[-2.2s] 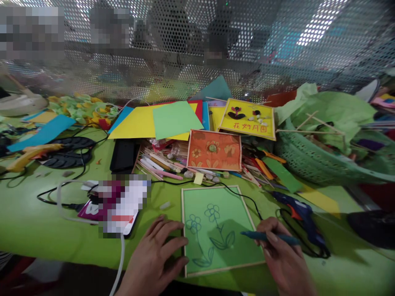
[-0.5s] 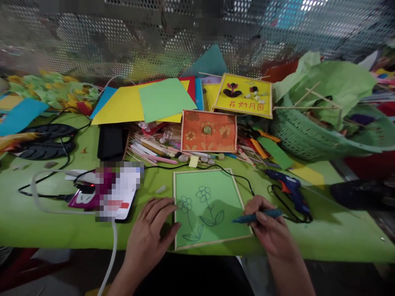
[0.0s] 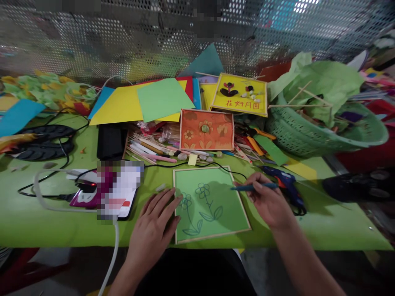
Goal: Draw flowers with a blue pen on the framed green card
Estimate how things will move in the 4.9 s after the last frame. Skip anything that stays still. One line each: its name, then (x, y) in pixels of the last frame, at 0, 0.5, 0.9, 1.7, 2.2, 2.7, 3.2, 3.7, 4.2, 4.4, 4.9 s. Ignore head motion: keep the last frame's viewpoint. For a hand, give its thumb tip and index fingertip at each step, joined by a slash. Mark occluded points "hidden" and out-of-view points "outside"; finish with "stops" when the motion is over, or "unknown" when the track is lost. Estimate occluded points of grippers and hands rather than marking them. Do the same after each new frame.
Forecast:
blue pen: (254, 187) (256, 162) (247, 163) (245, 166) (243, 167) (243, 168) (243, 168) (242, 168) (243, 168) (244, 169) (243, 173)
left hand: (174, 214)/(182, 198) (172, 215)/(180, 199) (216, 232)/(226, 208) (243, 237)/(240, 202) (242, 236)/(240, 203) stops
right hand: (251, 182)/(252, 185) (252, 156)/(254, 160) (243, 160)/(245, 162) (235, 166)/(238, 166) (235, 166)/(239, 167) (234, 167)/(239, 168) (234, 166)/(238, 167) (233, 166)/(238, 168) (233, 166)/(239, 170) (235, 167)/(240, 170) (234, 172)/(238, 174)

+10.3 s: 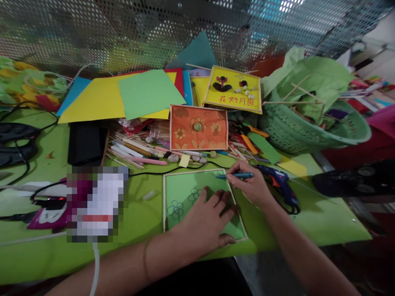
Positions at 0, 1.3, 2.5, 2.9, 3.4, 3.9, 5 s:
blue pen: (235, 176) (240, 176) (240, 178) (230, 184) (260, 173) (261, 172) (254, 171)
left hand: (236, 242)/(235, 207) (236, 242)/(235, 206) (237, 243)/(235, 207) (237, 242)/(234, 207) (209, 187)/(209, 180) (167, 172)/(169, 172) (171, 177)/(174, 176)
right hand: (227, 175)/(230, 177) (232, 175)/(236, 178) (233, 178)/(236, 180) (226, 183)/(228, 184) (251, 168)/(252, 171) (251, 168)/(253, 170) (243, 169)/(242, 166)

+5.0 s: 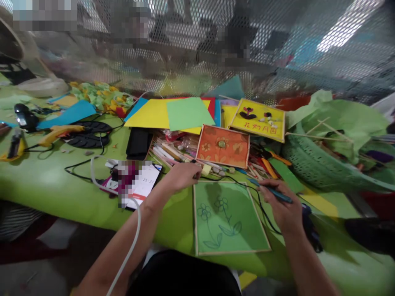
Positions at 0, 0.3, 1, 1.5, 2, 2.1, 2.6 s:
blue pen: (272, 191) (270, 188) (227, 185) (223, 188) stops
right hand: (260, 187)/(260, 184) (262, 186)/(262, 181) (223, 182)/(221, 183) (218, 186)/(217, 186) (215, 187)/(216, 187) stops

